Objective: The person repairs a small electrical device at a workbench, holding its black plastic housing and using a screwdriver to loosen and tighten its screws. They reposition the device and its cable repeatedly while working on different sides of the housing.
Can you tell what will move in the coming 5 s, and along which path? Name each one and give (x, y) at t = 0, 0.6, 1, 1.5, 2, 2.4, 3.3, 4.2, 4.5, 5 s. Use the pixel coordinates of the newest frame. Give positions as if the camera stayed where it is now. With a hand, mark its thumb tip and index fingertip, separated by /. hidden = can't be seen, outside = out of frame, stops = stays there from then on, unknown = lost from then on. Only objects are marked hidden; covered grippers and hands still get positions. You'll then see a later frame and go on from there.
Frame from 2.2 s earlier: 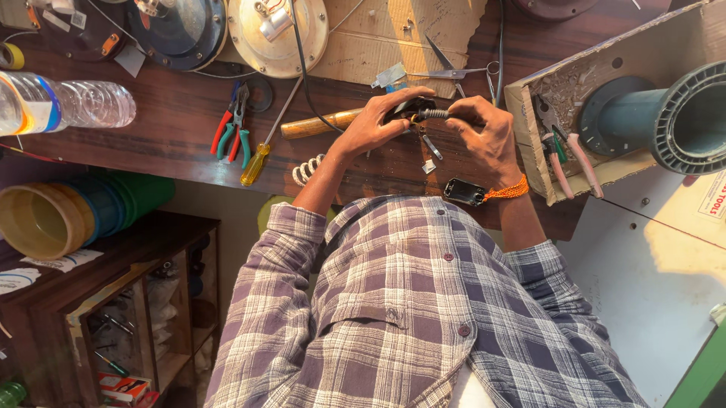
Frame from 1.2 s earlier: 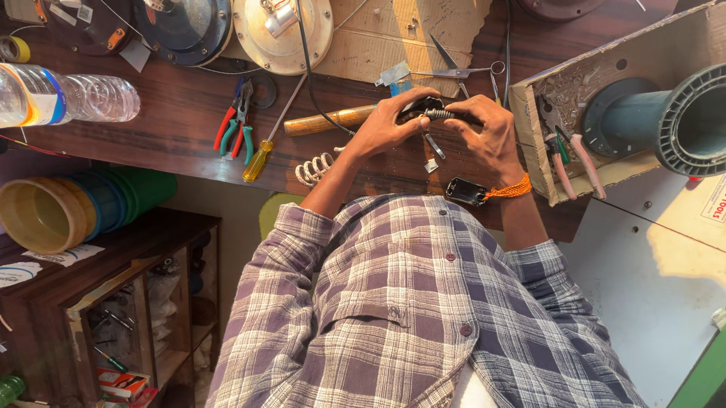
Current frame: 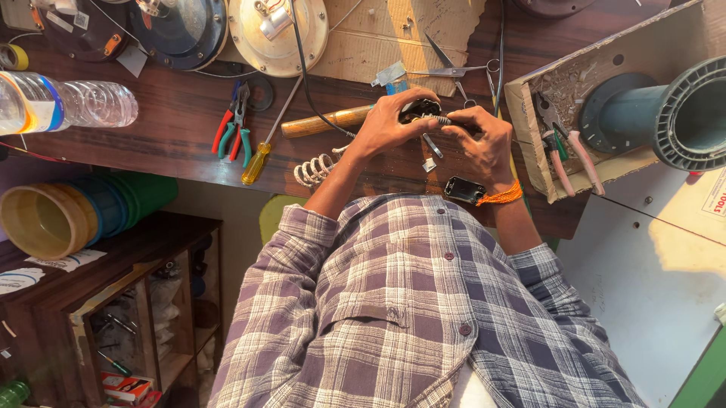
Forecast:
immersion heater with black housing and cable: (416, 113) (415, 114) (415, 117) (413, 120) (420, 114) (424, 108) (430, 109) (420, 103) (425, 105) (389, 75)
left hand: (434, 124)/(433, 103) (433, 120)/(436, 100) (429, 125)/(435, 105) (413, 130)/(433, 105) (421, 99)/(447, 94) (426, 125)/(449, 91) (427, 113)/(438, 88) (414, 104)/(426, 80) (417, 105)/(430, 83) (376, 73)/(388, 50)
right hand: (443, 128)/(452, 115) (449, 121)/(455, 109) (449, 122)/(455, 112) (452, 109)/(451, 108) (463, 98)/(463, 86) (474, 94)/(482, 84) outside (376, 403)/outside outside outside

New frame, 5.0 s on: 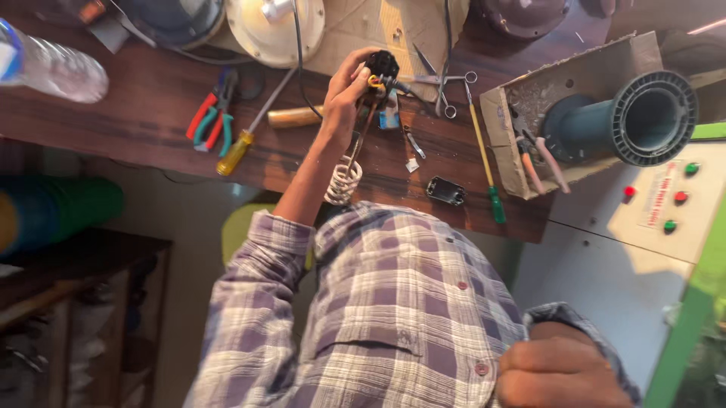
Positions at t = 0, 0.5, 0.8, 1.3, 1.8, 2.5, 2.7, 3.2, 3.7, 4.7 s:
immersion heater with black housing and cable: (379, 75) (391, 90) (412, 108) (424, 112) (425, 125) (440, 132) (438, 116) (451, 117) (462, 106) (432, 87)
left hand: (367, 71)/(379, 52) (382, 87)/(392, 65) (403, 106)/(415, 87) (414, 109)/(429, 90) (432, 139)/(450, 96) (450, 145)/(470, 125) (445, 121)/(468, 102) (427, 126)/(470, 94) (456, 134)/(469, 80) (419, 111)/(427, 63)
right hand: (508, 400)/(520, 387) (475, 139)/(480, 137) (442, 140)/(449, 120) (455, 118)/(467, 107) (464, 123)/(467, 105) (489, 125)/(493, 122) (488, 105)/(492, 105) (501, 102)/(505, 93) (518, 89)/(522, 79) (499, 108)/(502, 105)

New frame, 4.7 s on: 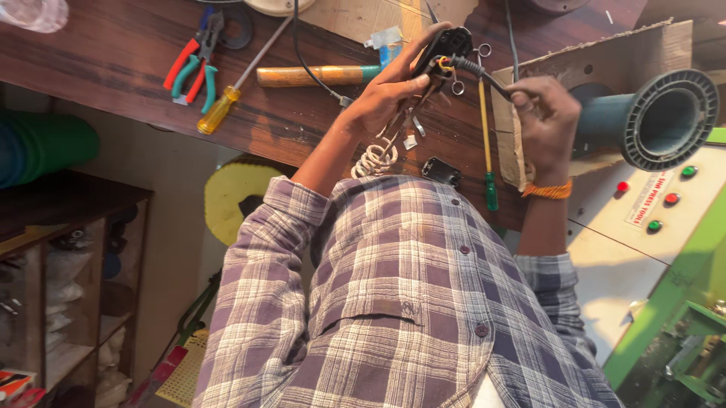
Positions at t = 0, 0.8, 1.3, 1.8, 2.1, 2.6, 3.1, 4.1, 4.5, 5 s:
immersion heater with black housing and cable: (442, 59) (385, 38) (369, 33) (379, 39) (380, 37) (409, 56) (419, 63) (424, 70) stops
long yellow screwdriver with green handle: (485, 136) (485, 136) (485, 136) (484, 125) (491, 148) (458, 168) (466, 175) (466, 181) stops
left hand: (425, 86)/(440, 29) (381, 64)/(372, 16) (368, 54)/(356, 18) (379, 70)/(363, 21) (384, 62)/(369, 20) (406, 82)/(402, 37) (416, 89)/(414, 47) (416, 96)/(416, 57) stops
right hand: (511, 91)/(514, 88) (455, 124)/(453, 120) (456, 143)/(469, 121) (470, 184)/(491, 158) (495, 203)/(492, 187) (490, 235)/(480, 215) (490, 244)/(482, 225) (487, 251)/(477, 232) stops

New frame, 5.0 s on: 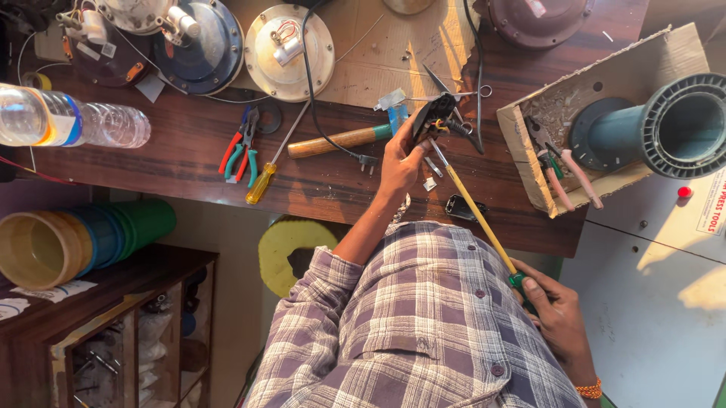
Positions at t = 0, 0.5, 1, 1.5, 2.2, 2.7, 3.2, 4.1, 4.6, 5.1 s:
immersion heater with black housing and cable: (432, 118) (431, 119) (432, 120) (433, 121) (441, 131) (433, 128) (427, 122) (404, 109) (410, 110) (422, 109)
long yellow screwdriver with green handle: (479, 216) (477, 215) (478, 217) (478, 217) (507, 228) (524, 206) (523, 203) (490, 185) stops
left hand: (427, 143)/(423, 110) (427, 144)/(423, 110) (427, 143)/(422, 111) (428, 145)/(424, 113) (436, 153)/(433, 122) (428, 148)/(424, 115) (421, 149)/(417, 114) (405, 130)/(385, 93) (414, 129)/(392, 92) (404, 103)/(406, 78)
right hand: (525, 281)/(512, 264) (524, 283)/(514, 265) (526, 285)/(515, 268) (523, 287)/(516, 267) (560, 291)/(543, 272) (592, 274)/(581, 232) (577, 253)/(599, 230) (513, 223)/(524, 212) (434, 120)/(438, 85) (438, 113)/(446, 106)

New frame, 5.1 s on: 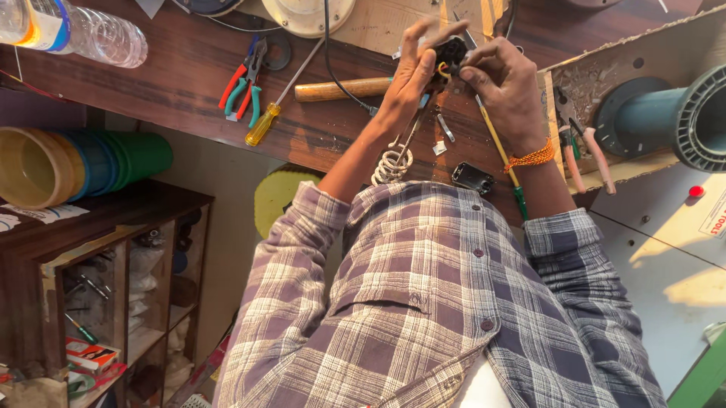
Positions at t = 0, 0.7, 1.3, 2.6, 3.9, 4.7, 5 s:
immersion heater with black housing and cable: (445, 63) (455, 81) (471, 95) (446, 86) (438, 81) (446, 85) (451, 86)
left hand: (427, 53)/(433, 25) (444, 72)/(469, 59) (477, 106)/(487, 75) (451, 77)/(464, 60) (433, 64)/(443, 61) (440, 104)/(438, 92) (444, 104)/(442, 80)
right hand: (461, 70)/(472, 63) (476, 82)/(485, 63) (503, 85)/(498, 70) (457, 85)/(466, 81) (441, 96)/(451, 67) (459, 82)/(469, 61) (464, 81)/(468, 72)

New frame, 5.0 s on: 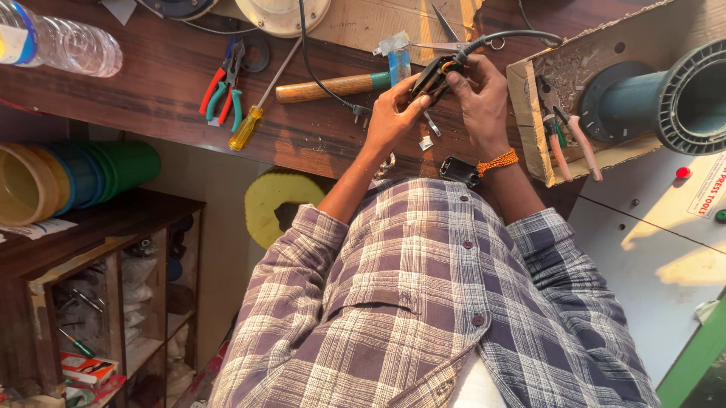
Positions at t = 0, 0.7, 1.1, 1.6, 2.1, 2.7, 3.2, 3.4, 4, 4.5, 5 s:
immersion heater with black housing and cable: (434, 79) (435, 76) (440, 80) (437, 86) (433, 85) (440, 99) (433, 94) (428, 98) (427, 93) stops
left hand: (428, 98)/(426, 74) (432, 80)/(436, 76) (432, 87)/(439, 78) (432, 93)/(439, 71) (435, 110)/(431, 59) (442, 118)/(441, 65) (438, 113)/(432, 59) (421, 119)/(419, 63) (437, 109)/(433, 77) (431, 105)/(429, 61) (430, 108)/(410, 57)
right hand: (446, 74)/(451, 64) (468, 61)/(449, 65) (468, 64)/(459, 58) (473, 52)/(475, 48) (467, 53)/(466, 43) (463, 74)/(462, 70) (456, 73)/(457, 68) (456, 71)/(457, 64) (457, 67)/(457, 63) (455, 70)/(456, 63) (435, 98)/(438, 92)

